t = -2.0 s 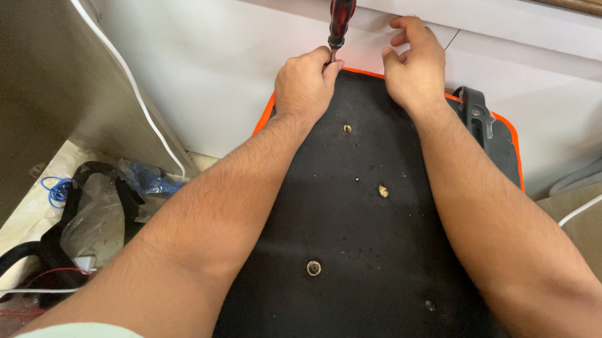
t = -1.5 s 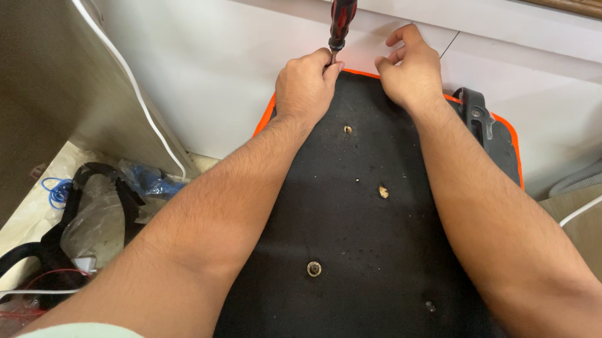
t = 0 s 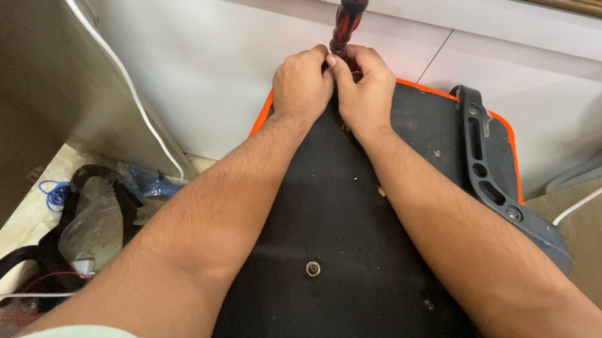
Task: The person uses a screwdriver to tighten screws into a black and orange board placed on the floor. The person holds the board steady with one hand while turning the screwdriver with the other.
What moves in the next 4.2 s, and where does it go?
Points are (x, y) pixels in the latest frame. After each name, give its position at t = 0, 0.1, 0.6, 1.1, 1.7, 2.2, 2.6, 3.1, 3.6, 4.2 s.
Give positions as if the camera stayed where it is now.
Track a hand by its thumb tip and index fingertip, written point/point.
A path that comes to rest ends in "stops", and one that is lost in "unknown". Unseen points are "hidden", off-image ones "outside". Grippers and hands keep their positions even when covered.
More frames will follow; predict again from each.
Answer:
red and black screwdriver: (344, 28) (344, 28) (343, 25) (339, 20) (346, 17) (351, 16) (356, 16) (358, 17) (356, 14) (360, 10)
right hand: (332, 58)/(339, 53) (332, 57)/(338, 50) (329, 57)/(340, 45) (336, 59)/(337, 47) (330, 66)/(332, 41) stops

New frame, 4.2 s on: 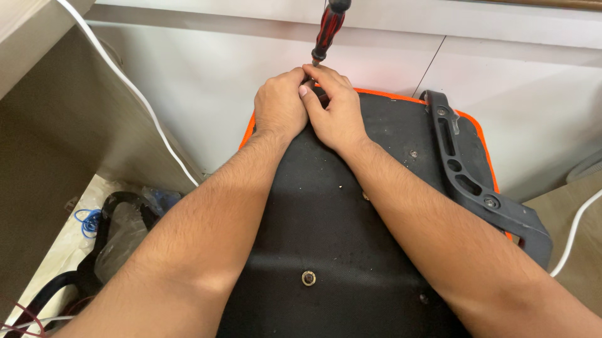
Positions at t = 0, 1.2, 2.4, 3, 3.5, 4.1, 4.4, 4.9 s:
red and black screwdriver: (326, 36) (300, 29) (359, 24) (456, 11) (485, 19) (507, 31) (509, 36) (506, 49)
black and orange chair seat with armrest: (350, 217) (344, 215) (355, 207) (380, 190) (386, 190) stops
left hand: (311, 83)/(307, 81) (305, 81)/(306, 79) (337, 71)/(339, 69) (409, 45)/(414, 42) (424, 55)/(424, 52) (431, 65)/(422, 61) (430, 65)/(419, 61) (423, 66)/(417, 57)
right hand: (305, 91)/(305, 66) (304, 96)/(301, 67) (335, 83)/(340, 55) (416, 50)/(429, 22) (429, 60)/(444, 34) (432, 64)/(446, 41) (435, 65)/(446, 42) (432, 67)/(442, 46)

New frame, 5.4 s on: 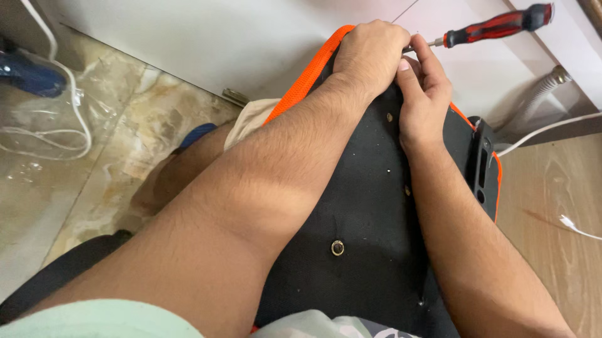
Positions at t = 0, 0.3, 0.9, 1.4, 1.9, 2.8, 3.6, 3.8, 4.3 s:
red and black screwdriver: (487, 29) (413, 4) (358, 37) (309, 74) (275, 89) (286, 82) (275, 78) (273, 81) (276, 89)
black and orange chair seat with armrest: (381, 199) (373, 197) (361, 207) (354, 211) (345, 214) stops
left hand: (395, 57)/(395, 50) (372, 37)/(372, 35) (331, 80)/(330, 80) (297, 106)/(296, 103) (278, 117)/(279, 112) (281, 116)/(282, 115) (278, 112)/(276, 116) (277, 114)/(275, 118) (277, 118)/(276, 122)
right hand: (402, 65)/(415, 37) (369, 55)/(386, 15) (326, 95)/(328, 68) (300, 125)/(295, 94) (285, 140)/(280, 111) (282, 141)/(275, 106) (275, 140)/(270, 102) (274, 143)/(267, 104) (274, 147)/(270, 106)

